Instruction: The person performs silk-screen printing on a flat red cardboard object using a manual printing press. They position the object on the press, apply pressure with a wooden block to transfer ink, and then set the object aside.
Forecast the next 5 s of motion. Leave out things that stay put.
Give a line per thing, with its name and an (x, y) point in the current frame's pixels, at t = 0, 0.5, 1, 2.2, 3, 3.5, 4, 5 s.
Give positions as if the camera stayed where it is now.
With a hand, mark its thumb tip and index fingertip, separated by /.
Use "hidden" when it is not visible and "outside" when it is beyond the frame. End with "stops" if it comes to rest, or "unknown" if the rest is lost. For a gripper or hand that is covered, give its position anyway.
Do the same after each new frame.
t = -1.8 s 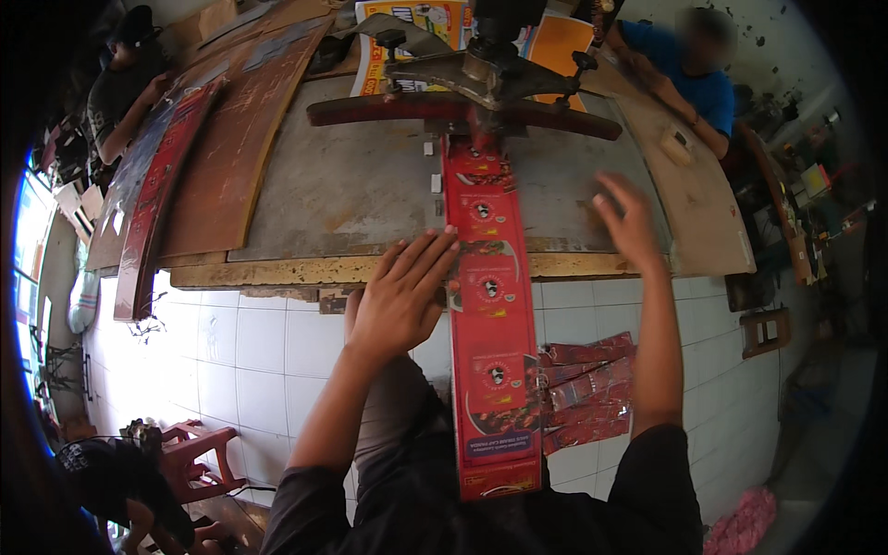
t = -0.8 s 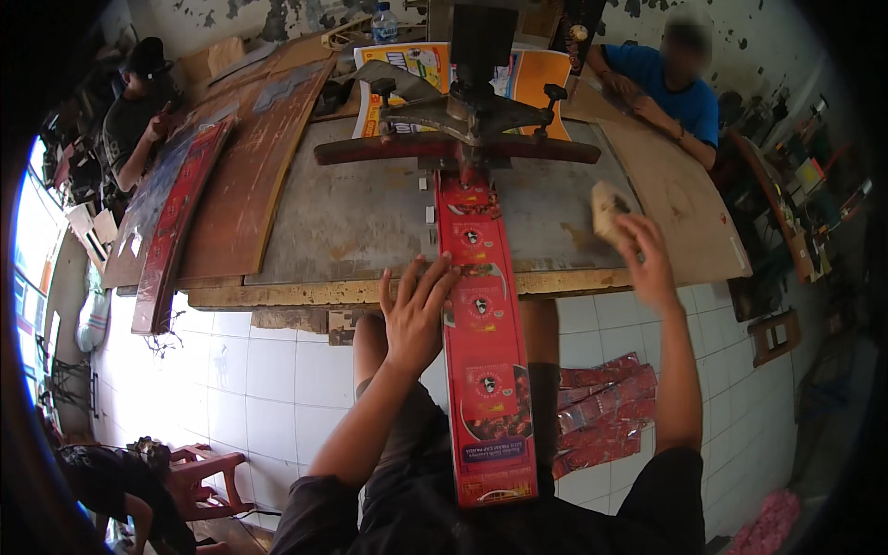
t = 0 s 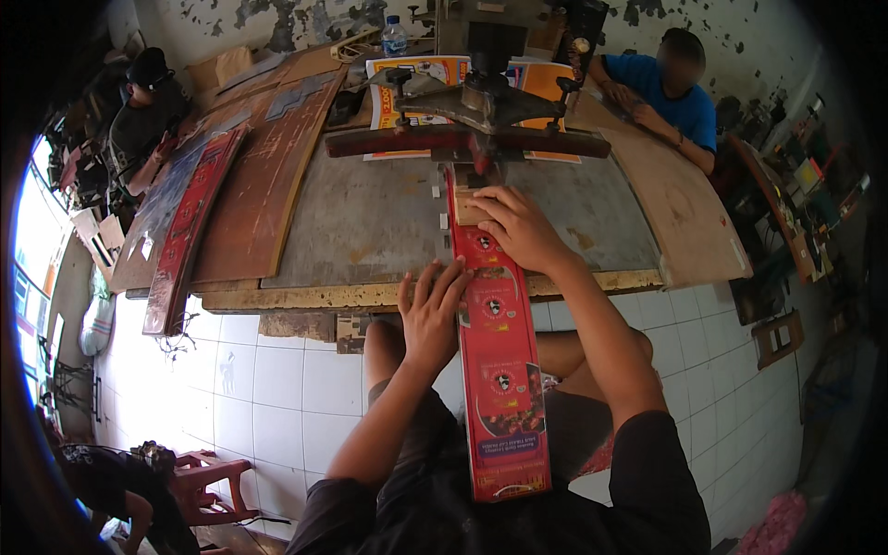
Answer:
left hand: (455, 301)/(466, 272) (455, 305)/(466, 275) (458, 306)/(468, 275) (429, 223)/(446, 201) (425, 226)/(443, 197) (425, 227)/(444, 200) (424, 226)/(442, 199) (440, 280)/(455, 256)
right hand: (485, 227)/(475, 204) (490, 232)/(484, 211) (491, 228)/(487, 209) (491, 231)/(493, 202) (502, 217)/(509, 195) (508, 216)/(507, 192) (505, 215)/(505, 189) (496, 249)/(503, 226)

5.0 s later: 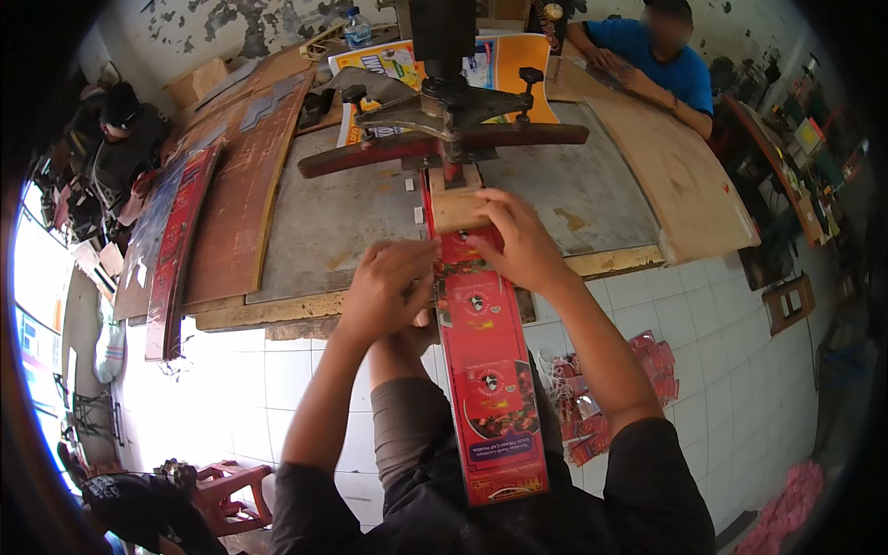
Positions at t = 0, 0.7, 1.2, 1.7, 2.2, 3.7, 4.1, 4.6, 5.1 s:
long red printed cardboard strip: (480, 323) (477, 323) (477, 323) (477, 323) (477, 323) (485, 319) (485, 310) (480, 280) (480, 295)
small wooden block: (459, 208) (655, 145) (657, 128) stops
left hand: (421, 280)/(434, 254) (355, 317)/(316, 310) (354, 316)/(313, 317) (354, 317)/(314, 318) (353, 319)/(315, 319) (449, 388)/(450, 356) (459, 383)/(456, 350) (444, 346)/(429, 312) (439, 297)/(435, 262)
right hand: (478, 241)/(482, 216) (660, 157)/(665, 147) (663, 152)/(670, 134) (663, 156)/(671, 139) (663, 158)/(669, 142) (505, 311)/(496, 270) (501, 302)/(495, 260) (486, 243)/(481, 206) (485, 245)/(490, 211)

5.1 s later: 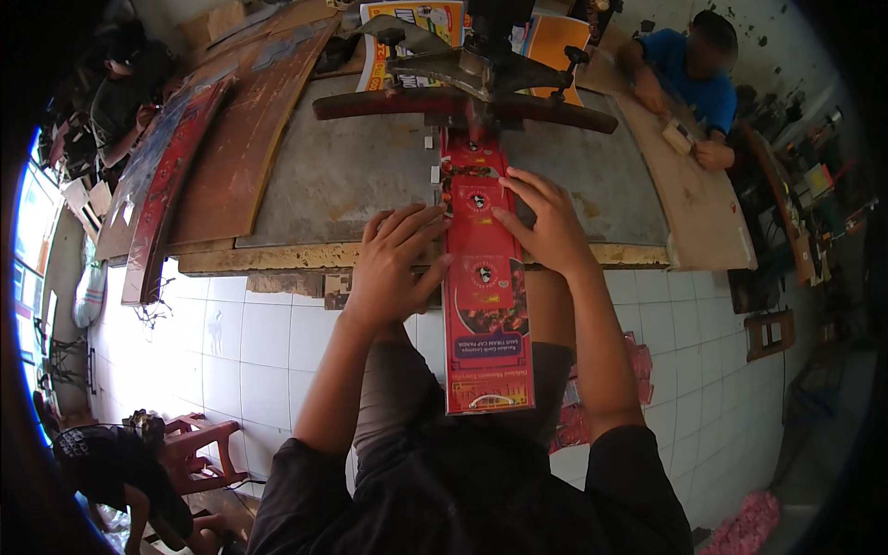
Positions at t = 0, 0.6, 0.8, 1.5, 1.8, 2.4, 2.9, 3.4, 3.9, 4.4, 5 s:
small wooden block: (679, 137) (679, 137) (679, 137) (679, 137) (679, 137) (679, 137) (679, 137) (676, 135) (649, 185) (484, 213) (474, 167)
left hand: (444, 261)/(446, 224) (446, 261)/(446, 225) (447, 262)/(447, 225) (447, 261)/(447, 225) (447, 262)/(446, 225) (428, 268)/(441, 229) (443, 282)/(435, 247) (442, 285)/(435, 247) (450, 276)/(458, 243) stops
right hand: (498, 215)/(507, 182) (499, 215)/(508, 182) (499, 215)/(508, 183) (500, 215)/(508, 183) (500, 215)/(508, 183) (537, 193)/(539, 173) (663, 157)/(683, 143) (662, 147)/(678, 132) (649, 203)/(656, 178) (503, 260)/(490, 218) (481, 194)/(471, 160)

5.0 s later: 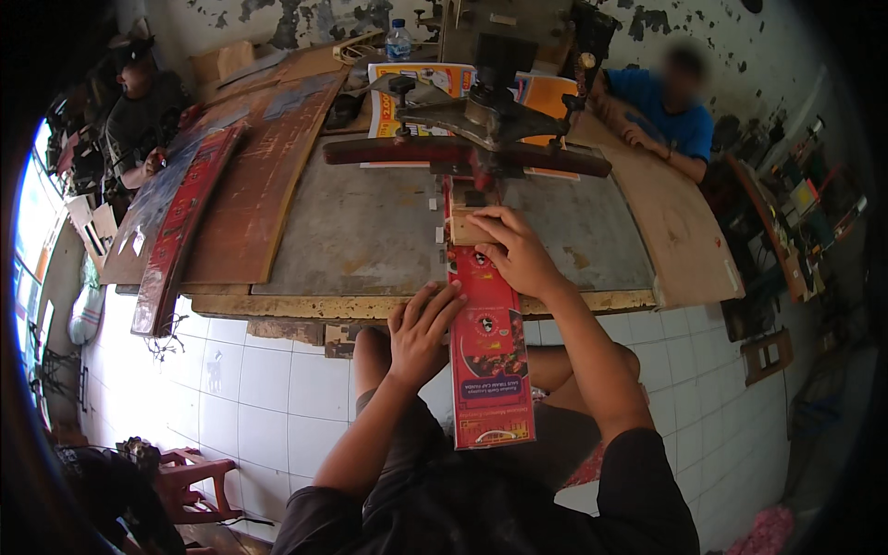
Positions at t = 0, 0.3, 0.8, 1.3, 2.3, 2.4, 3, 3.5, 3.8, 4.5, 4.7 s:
small wooden block: (475, 226) (476, 225) (474, 221) (473, 223) (476, 225) (476, 225) (476, 225) (476, 225) (477, 226) (665, 202) (662, 193)
left hand: (455, 326)/(460, 297) (451, 322)/(457, 300) (448, 325)/(459, 305) (447, 337)/(458, 303) (423, 236)/(440, 213) (424, 237)/(441, 213) (425, 237)/(440, 214) (427, 240)/(439, 218) (440, 274)/(449, 243) (349, 341)/(315, 314) (352, 328)/(312, 316)
right hand: (480, 250)/(471, 219) (477, 252)/(471, 220) (485, 246)/(480, 226) (489, 241)/(486, 223) (506, 236)/(502, 215) (507, 236)/(503, 215) (506, 234)/(504, 213) (511, 229)/(509, 214) (498, 253)/(500, 230) (665, 219)/(672, 210) (667, 218)/(674, 208)

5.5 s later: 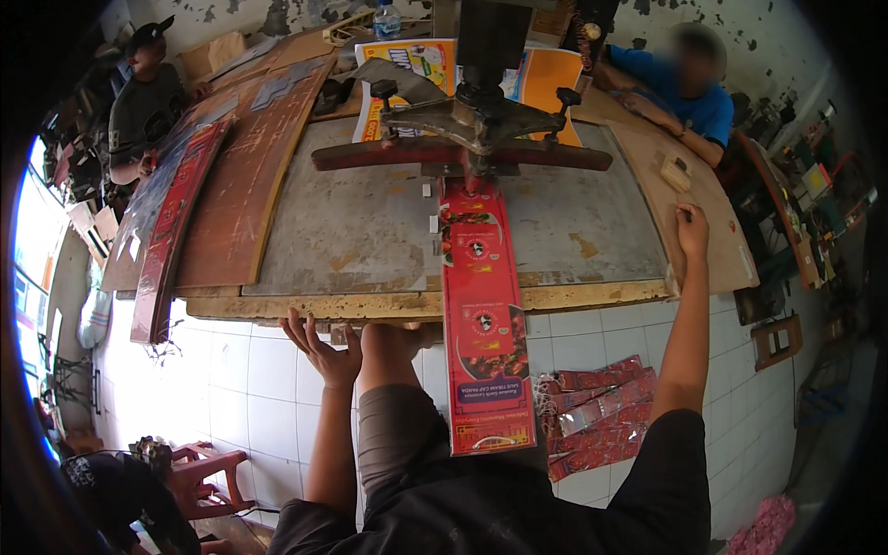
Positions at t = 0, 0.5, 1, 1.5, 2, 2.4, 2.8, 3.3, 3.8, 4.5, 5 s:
long red printed cardboard strip: (483, 307) (483, 307) (484, 304) (483, 300) (479, 263) (479, 271) (478, 268) (479, 268) (473, 271) stops
left hand: (344, 324)/(307, 312) (353, 344)/(309, 318) (480, 463)/(465, 388) (490, 454)/(475, 388) (482, 382)/(455, 303) (483, 377)/(450, 294) (483, 376)/(451, 297) (485, 377)/(447, 296) (472, 377)/(437, 294) (470, 379)/(433, 295) (472, 375)/(439, 300)
right hand: (679, 209)/(679, 206) (651, 246)/(654, 233) (547, 426)/(526, 348) (518, 453)/(525, 367) (505, 379)/(525, 299) (503, 375)/(518, 294) (503, 378)/(519, 294) (499, 378)/(519, 295) (484, 378)/(509, 296) (482, 381)/(507, 294) (553, 341)/(548, 284)

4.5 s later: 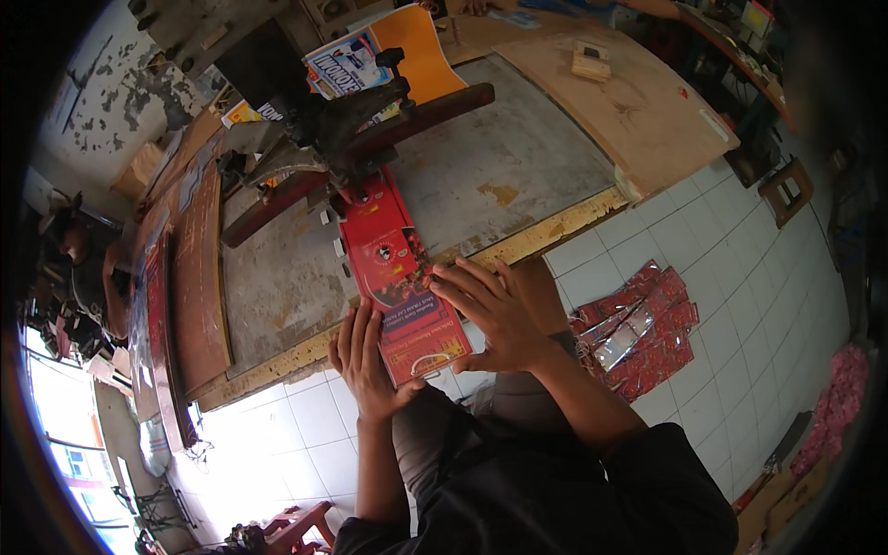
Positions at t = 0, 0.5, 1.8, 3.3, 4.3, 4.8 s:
long red printed cardboard strip: (394, 272) (399, 272) (412, 264) stops
small wooden block: (591, 61) (591, 61) (538, 169) (360, 221) stops
left hand: (433, 379)/(372, 311) (443, 371)/(380, 313) (406, 324)/(392, 298) (405, 326)/(397, 301) (325, 259)/(336, 225) (333, 251)/(339, 212)
right hand: (444, 377)/(436, 280) (493, 315)/(471, 253) (565, 211)/(554, 176) (393, 233)/(380, 217) stops

